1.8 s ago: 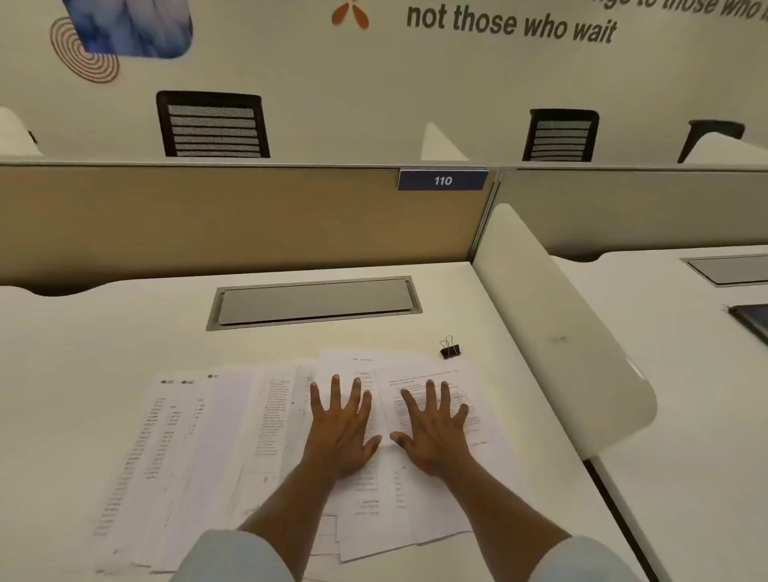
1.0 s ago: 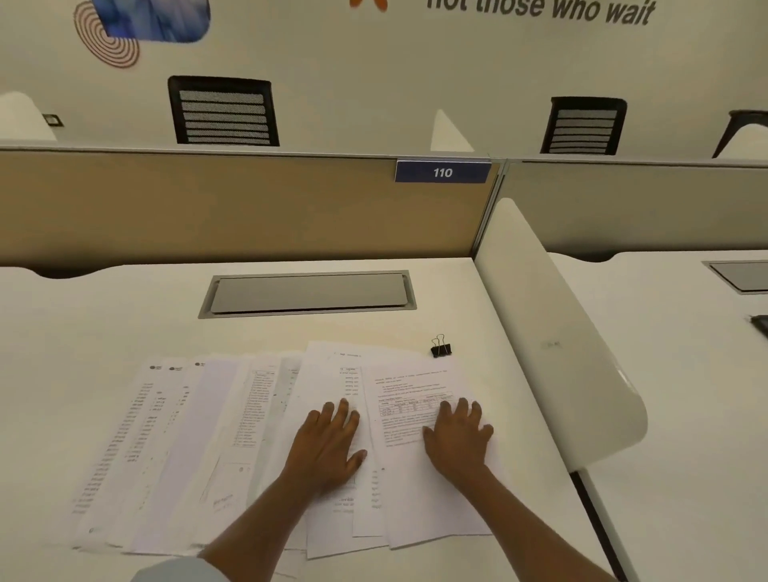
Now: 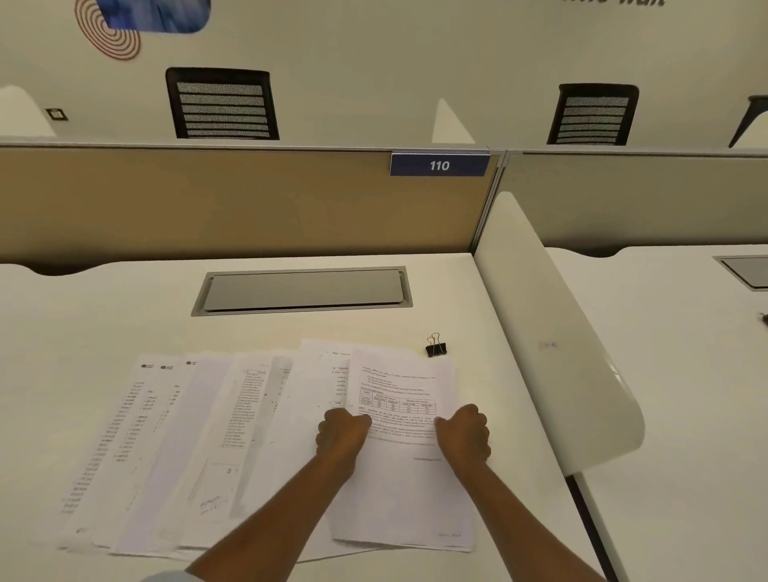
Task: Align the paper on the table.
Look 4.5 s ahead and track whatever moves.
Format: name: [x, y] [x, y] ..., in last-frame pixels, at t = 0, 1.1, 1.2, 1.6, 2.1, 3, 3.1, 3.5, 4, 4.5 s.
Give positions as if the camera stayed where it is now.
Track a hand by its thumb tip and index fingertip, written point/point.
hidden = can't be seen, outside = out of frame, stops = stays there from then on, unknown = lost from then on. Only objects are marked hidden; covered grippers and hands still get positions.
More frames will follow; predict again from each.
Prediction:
stack of printed white papers: [401, 442] [377, 443] [373, 440] [362, 441] [354, 444] [338, 444] [335, 443] [331, 446] [318, 451] [300, 449]
left hand: [370, 420]/[352, 419] [334, 416]/[322, 404] [325, 419]/[313, 401] [315, 415]/[309, 411] [309, 412]/[287, 396] [297, 407]/[286, 396] [294, 406]/[285, 395] [284, 418]/[278, 415] [274, 413]/[253, 393] [261, 407]/[242, 407]
right hand: [439, 419]/[457, 421] [418, 423]/[431, 409] [419, 422]/[428, 407] [407, 424]/[413, 409] [401, 422]/[411, 411] [377, 419]/[382, 407] [376, 420]/[382, 403] [374, 422]/[385, 404] [360, 422]/[373, 406] [343, 415]/[350, 410]

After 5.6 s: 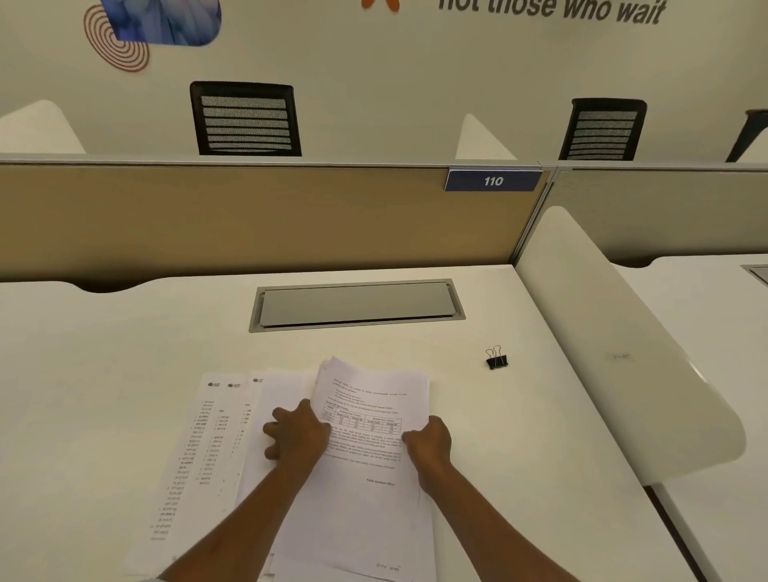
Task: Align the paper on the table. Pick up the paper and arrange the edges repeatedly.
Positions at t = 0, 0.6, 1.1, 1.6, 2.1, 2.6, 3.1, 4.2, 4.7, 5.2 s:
stack of printed white papers: [361, 468] [355, 467] [361, 460] [372, 451] [414, 369] [430, 389] [434, 387] [432, 382] [435, 378] [426, 377]
left hand: [328, 423]/[310, 414] [340, 437]/[334, 412] [334, 434]/[333, 410] [344, 430]/[339, 398] [389, 356]/[373, 335] [401, 372]/[388, 352] [397, 336]/[373, 329] [402, 347]/[377, 327] [412, 374]/[396, 351] [400, 374]/[382, 361]
right hand: [405, 440]/[410, 428] [389, 436]/[391, 419] [404, 430]/[407, 413] [403, 424]/[406, 401] [450, 367]/[460, 349] [472, 378]/[474, 363] [474, 382]/[474, 371] [468, 382]/[469, 370] [469, 381]/[470, 362] [453, 391]/[462, 372]

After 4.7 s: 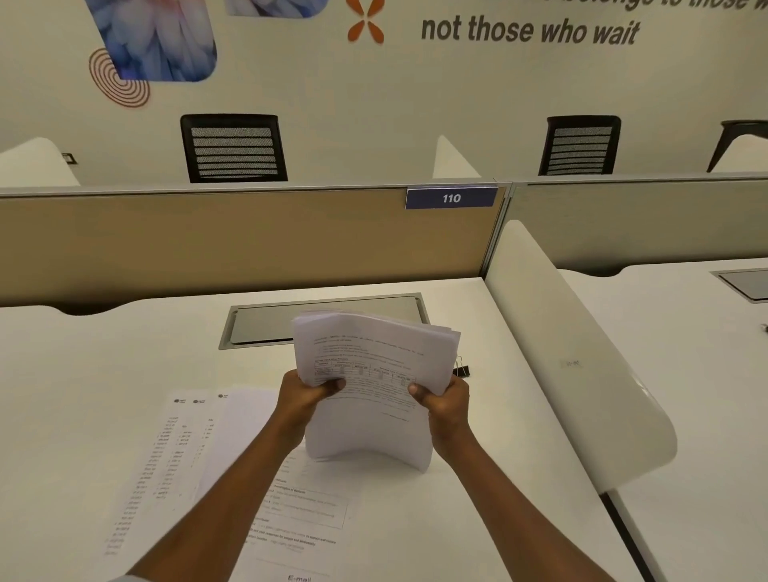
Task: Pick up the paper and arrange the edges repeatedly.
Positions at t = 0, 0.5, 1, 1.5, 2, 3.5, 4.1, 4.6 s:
stack of printed white papers: [373, 386] [370, 386] [363, 402] [329, 475] [311, 488] [271, 481] [259, 486] [258, 483]
left hand: [350, 383]/[340, 362] [346, 384]/[329, 372] [330, 379]/[301, 382] [271, 437]/[269, 457] [266, 442]/[260, 447] [228, 456]/[227, 444] [216, 451]/[212, 440] [218, 454]/[201, 441]
right hand: [404, 388]/[408, 370] [396, 399]/[403, 380] [395, 392]/[398, 379] [364, 460]/[368, 444] [350, 474]/[353, 469] [312, 463]/[314, 436] [304, 467]/[304, 451] [301, 463]/[315, 425]

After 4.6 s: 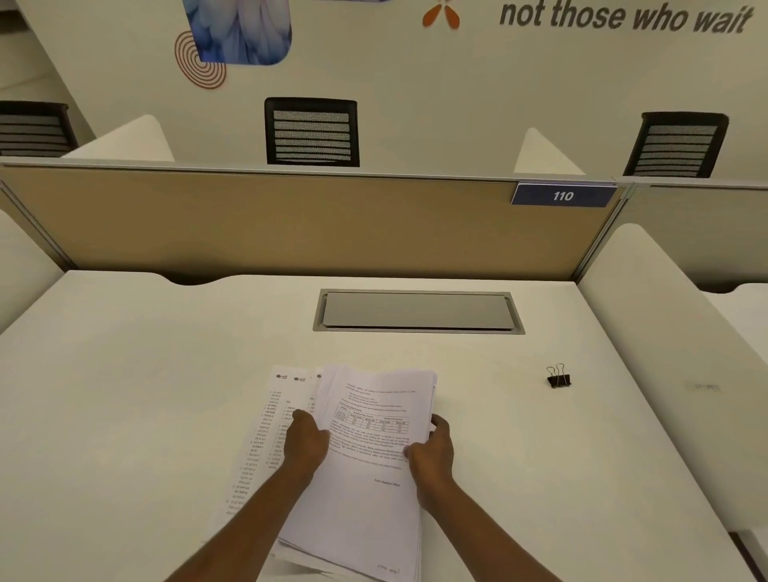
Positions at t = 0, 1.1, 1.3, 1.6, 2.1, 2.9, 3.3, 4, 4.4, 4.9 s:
stack of printed white papers: [365, 468] [349, 464] [345, 465] [341, 462] [335, 463] [328, 466] [321, 455] [301, 457] [291, 458] [293, 460]
left hand: [323, 434]/[305, 418] [308, 431]/[297, 414] [311, 438]/[288, 423] [306, 436]/[299, 427] [295, 429]/[283, 425] [311, 439]/[301, 425] [292, 424]/[284, 417] [268, 422]/[261, 421] [267, 423]/[250, 411] [280, 438]/[284, 423]
right hand: [410, 454]/[422, 418] [399, 438]/[403, 425] [392, 439]/[395, 419] [387, 435]/[408, 399] [379, 431]/[386, 419] [360, 445]/[365, 426] [357, 435]/[363, 416] [344, 427]/[349, 412] [335, 434]/[342, 416] [330, 434]/[336, 411]

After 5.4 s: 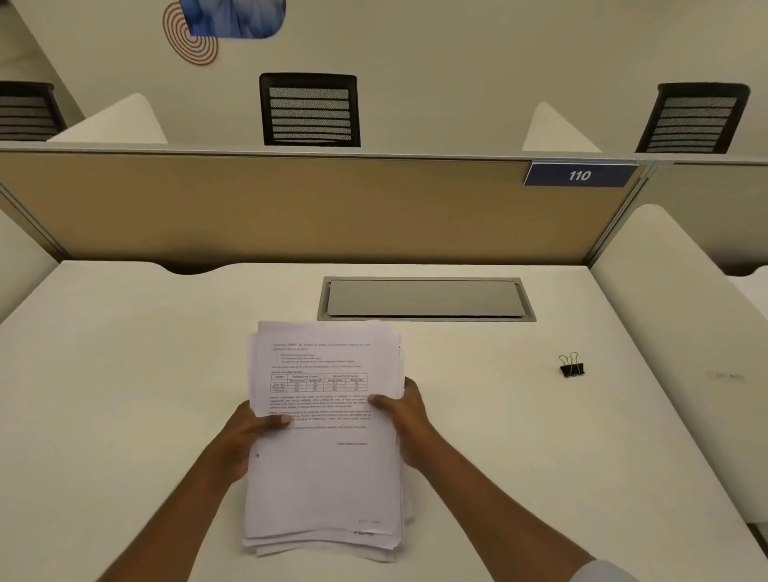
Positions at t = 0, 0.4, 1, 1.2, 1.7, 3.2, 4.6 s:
stack of printed white papers: [325, 434] [375, 381] [418, 400] [424, 401] [431, 400] [437, 408] [435, 398]
left hand: [296, 425]/[301, 396] [343, 390]/[342, 354] [391, 390]/[385, 359] [375, 347]/[368, 332] [358, 292]/[342, 313] [356, 301]/[353, 327] [405, 393]/[395, 357]
right hand: [367, 403]/[382, 382] [416, 372]/[421, 355] [462, 409]/[467, 387] [467, 409]/[467, 385] [479, 398]/[473, 378] [516, 333]/[497, 349] [469, 398]/[484, 380]

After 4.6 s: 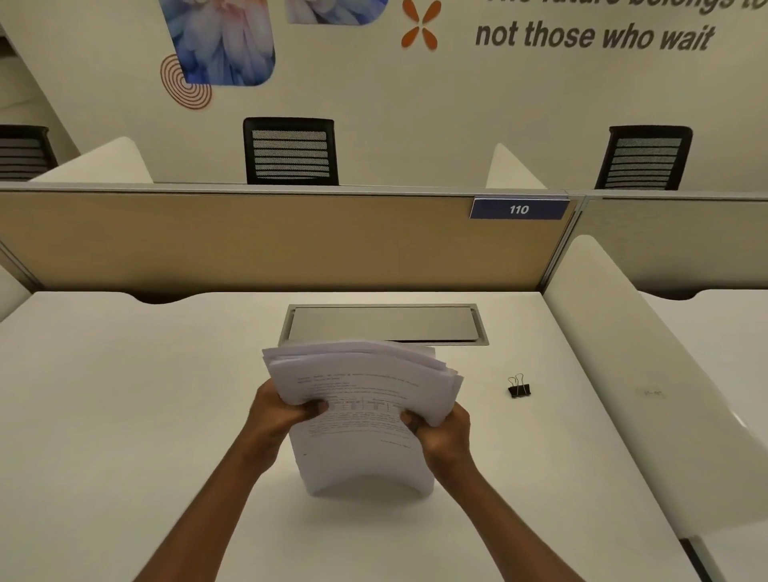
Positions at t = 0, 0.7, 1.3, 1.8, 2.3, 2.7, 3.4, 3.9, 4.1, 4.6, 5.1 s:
stack of printed white papers: [362, 415] [371, 418] [373, 415] [370, 416] [371, 417] [370, 417] [374, 424] [383, 418] [401, 419] [399, 424] [404, 387]
left hand: [329, 410]/[326, 377] [342, 406]/[335, 385] [341, 407]/[330, 381] [335, 403]/[328, 381] [341, 395]/[331, 372] [340, 391]/[330, 368] [308, 358]/[305, 340] [365, 388]/[368, 355] [361, 385]/[368, 367] [326, 395]/[328, 368] [348, 394]/[339, 375]
right hand: [399, 416]/[411, 398] [410, 417]/[413, 398] [441, 372]/[427, 370] [428, 393]/[430, 370] [408, 410]/[413, 392] [408, 412]/[413, 391] [413, 403]/[413, 405] [408, 371]/[406, 377] [414, 373]/[411, 376] [516, 402]/[491, 385] [457, 404]/[469, 393]

